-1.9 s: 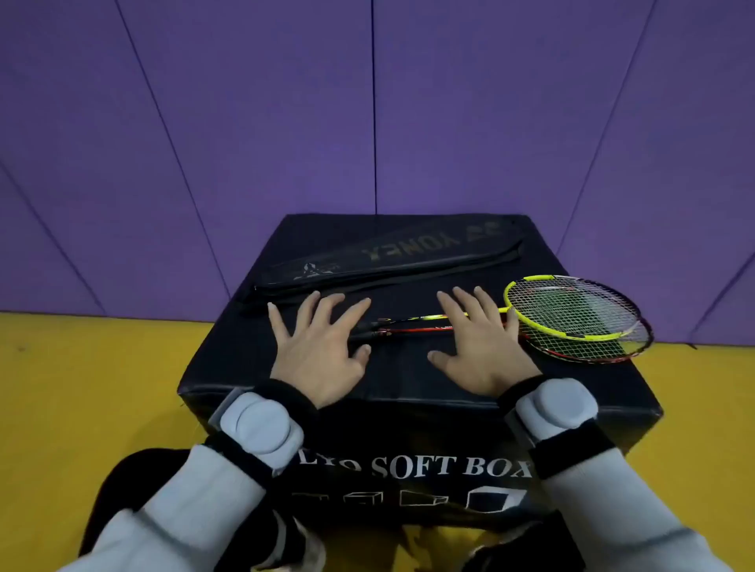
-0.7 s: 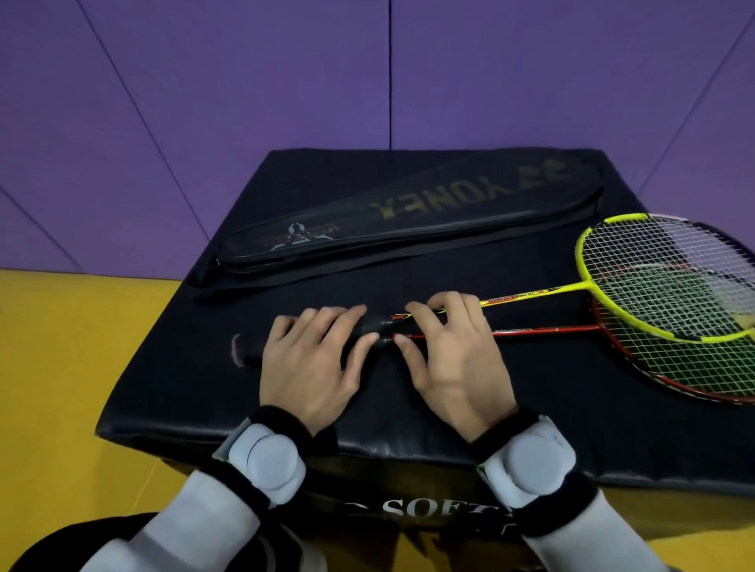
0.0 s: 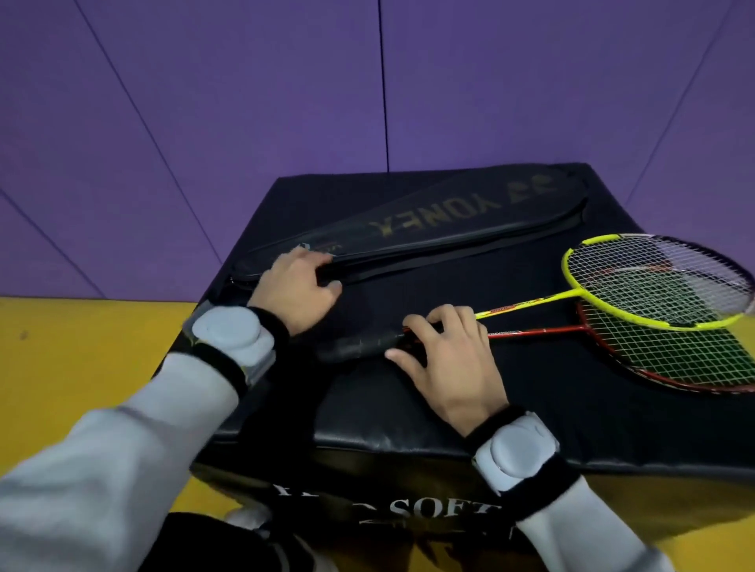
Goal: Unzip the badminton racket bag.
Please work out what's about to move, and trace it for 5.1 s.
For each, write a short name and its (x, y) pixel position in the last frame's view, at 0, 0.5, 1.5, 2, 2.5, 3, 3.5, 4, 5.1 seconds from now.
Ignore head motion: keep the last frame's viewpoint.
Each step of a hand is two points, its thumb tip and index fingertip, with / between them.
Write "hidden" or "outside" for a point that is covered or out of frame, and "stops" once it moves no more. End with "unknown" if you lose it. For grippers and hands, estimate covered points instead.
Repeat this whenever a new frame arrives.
black Yonex racket bag: (413, 226) (415, 227) (441, 227) (435, 228) (423, 224) (425, 222) (433, 226) (423, 234) (462, 234)
yellow badminton racket: (525, 304) (530, 300) (503, 301) (506, 312) (494, 310) (502, 314) (461, 293) (448, 266) (482, 254)
left hand: (337, 279)/(328, 256) (296, 277)/(292, 267) (321, 254)/(321, 264) (312, 251)/(320, 262) (283, 255)/(290, 261) (281, 257)/(291, 269) (307, 284)/(307, 296) (314, 309)/(300, 289) (343, 300)/(343, 299)
right hand: (391, 350)/(409, 329) (379, 359)/(415, 337) (356, 426)/(403, 384) (349, 436)/(405, 397) (353, 423)/(414, 407) (362, 411)/(422, 415) (366, 389)/(407, 380) (379, 340)/(406, 347) (413, 310)/(432, 312)

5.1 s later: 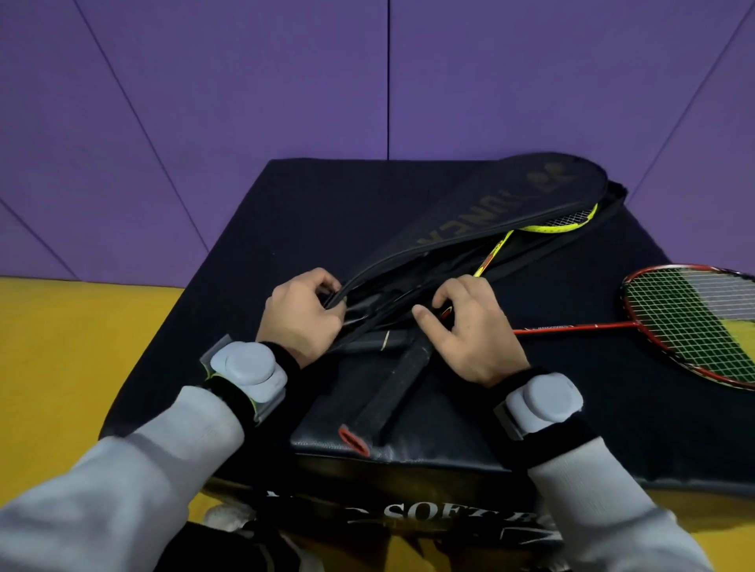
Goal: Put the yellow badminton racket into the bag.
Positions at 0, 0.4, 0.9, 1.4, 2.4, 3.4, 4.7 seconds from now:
black Yonex racket bag: (470, 230) (452, 235) (446, 234) (445, 237) (444, 235) (440, 232) (424, 231)
yellow badminton racket: (493, 254) (487, 260) (464, 261) (453, 264) (450, 259) hidden (366, 283)
left hand: (343, 296)/(343, 296) (298, 310)/(305, 307) (289, 301)/(291, 300) (292, 301)/(292, 301) (292, 308)/(296, 302) (278, 310)/(279, 306) (268, 318)/(273, 308)
right hand: (418, 310)/(437, 313) (413, 307)/(430, 308) (338, 381)/(375, 328) (292, 436)/(336, 358) (324, 367)/(395, 294) unknown

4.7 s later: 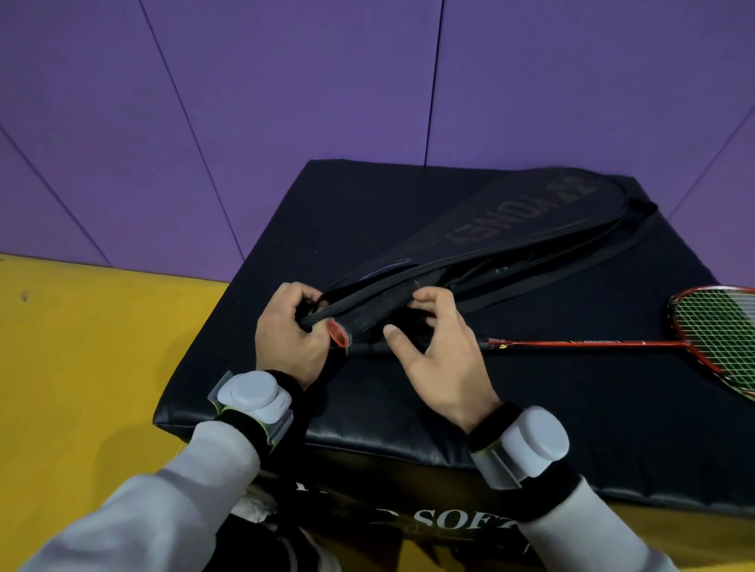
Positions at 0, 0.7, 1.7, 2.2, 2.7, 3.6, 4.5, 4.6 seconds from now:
yellow badminton racket: (419, 287) (407, 289) (366, 328) (369, 333) (358, 330) hidden hidden hidden
left hand: (318, 314)/(324, 305) (319, 310)/(329, 280) (324, 308)/(339, 296) (329, 311)/(339, 295) (326, 308)/(337, 294) (321, 306)/(329, 288) (326, 323)/(333, 291) (323, 326)/(335, 293)
right hand: (387, 330)/(410, 297) (399, 312)/(426, 286) (381, 311)/(405, 281) (383, 313)/(413, 285) (374, 316)/(404, 297) (335, 342)/(364, 293) (334, 364)/(352, 306) (335, 357)/(350, 306)

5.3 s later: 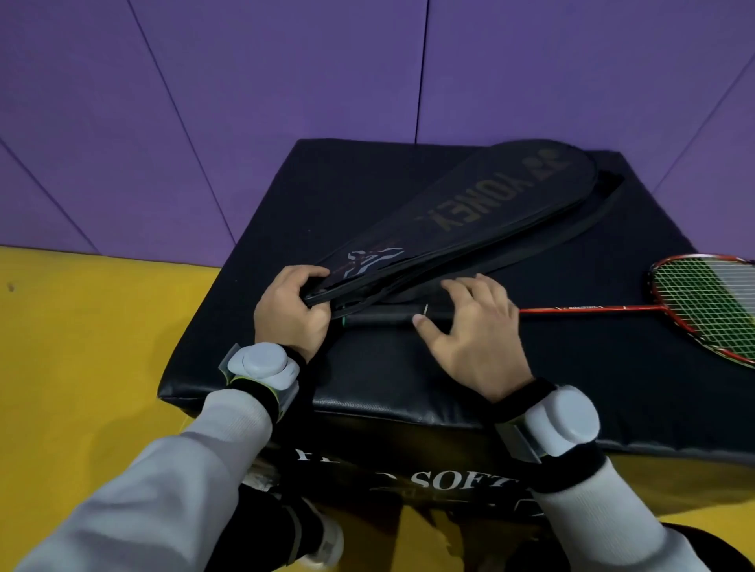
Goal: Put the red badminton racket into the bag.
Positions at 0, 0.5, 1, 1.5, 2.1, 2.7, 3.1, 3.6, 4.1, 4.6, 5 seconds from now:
red badminton racket: (602, 309) (600, 306) (556, 287) (552, 288) (551, 289) (532, 297) (515, 304) (492, 316) (476, 318) (470, 312) (471, 299)
left hand: (321, 300)/(329, 271) (318, 295)/(327, 269) (324, 298)/(330, 272) (333, 301)/(337, 276) (337, 300)/(336, 278) (343, 288)/(345, 277) (334, 276)/(335, 268) (324, 272)/(328, 269) (327, 272)/(329, 271) (328, 272)/(332, 273) (330, 275)/(334, 276)
right hand: (417, 315)/(444, 279) (416, 341)/(459, 321) (429, 334)/(444, 337) (502, 303)/(541, 289) (511, 307)/(557, 286) (527, 285)/(524, 287) (499, 301)/(502, 300) (474, 314)/(484, 309) (459, 317)/(469, 316) (455, 314)/(461, 310) (460, 301)/(462, 295)

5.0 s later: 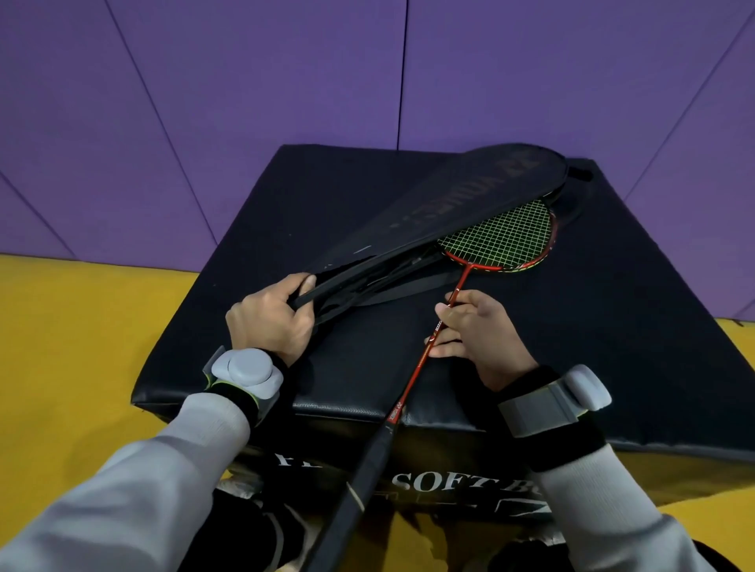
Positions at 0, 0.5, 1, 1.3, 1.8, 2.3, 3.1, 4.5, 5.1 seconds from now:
red badminton racket: (449, 303) (451, 285) (457, 277) (454, 278) (456, 272) (453, 254) (449, 261) (426, 248) (420, 246)
left hand: (308, 280)/(313, 281) (307, 283)/(313, 284) (309, 286)/(314, 282) (310, 283)/(315, 288) (311, 283)/(316, 289) (311, 283)/(315, 289) (314, 295)/(308, 294) (308, 300)/(306, 297) (292, 292)/(297, 293)
right hand: (437, 305)/(440, 299) (435, 305)/(455, 279) (447, 294)/(465, 266) (412, 324)/(434, 288) (376, 372)/(403, 313) (383, 322)/(408, 280) (308, 447)/(350, 350) (306, 338)/(355, 297) (310, 332)/(353, 298)

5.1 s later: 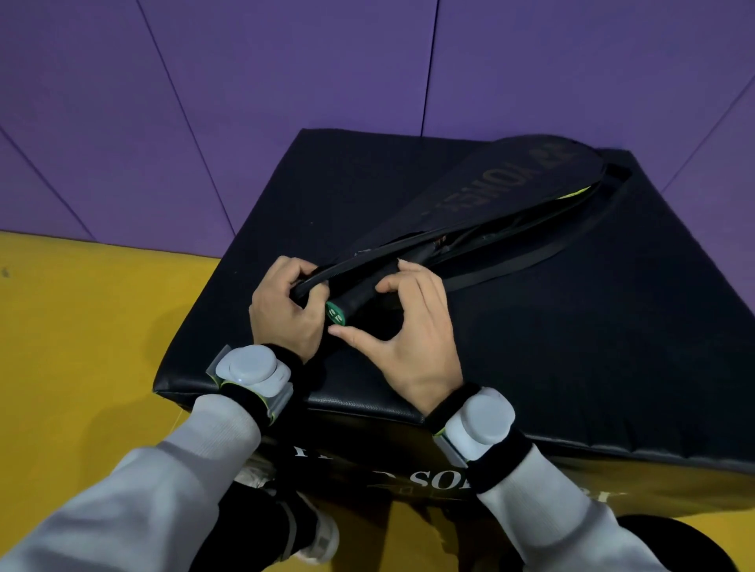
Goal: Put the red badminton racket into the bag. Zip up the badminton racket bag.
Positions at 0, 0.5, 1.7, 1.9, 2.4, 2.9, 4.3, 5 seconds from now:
black Yonex racket bag: (462, 212) (464, 211) (467, 213) (465, 214) (458, 213) (455, 214) (447, 227) (448, 229)
left hand: (317, 283)/(323, 284) (310, 284)/(319, 282) (328, 292)/(330, 292) (331, 294)/(331, 289) (304, 289)/(327, 258) (274, 294)/(296, 271) (290, 317)/(298, 289) (283, 320)/(294, 286)
right hand: (336, 326)/(380, 292) (333, 320)/(378, 294) (332, 327)/(353, 283) (330, 325)/(350, 279) (335, 308)/(354, 302) (337, 305)/(360, 301) (313, 319)/(306, 307) (302, 329)/(308, 336)

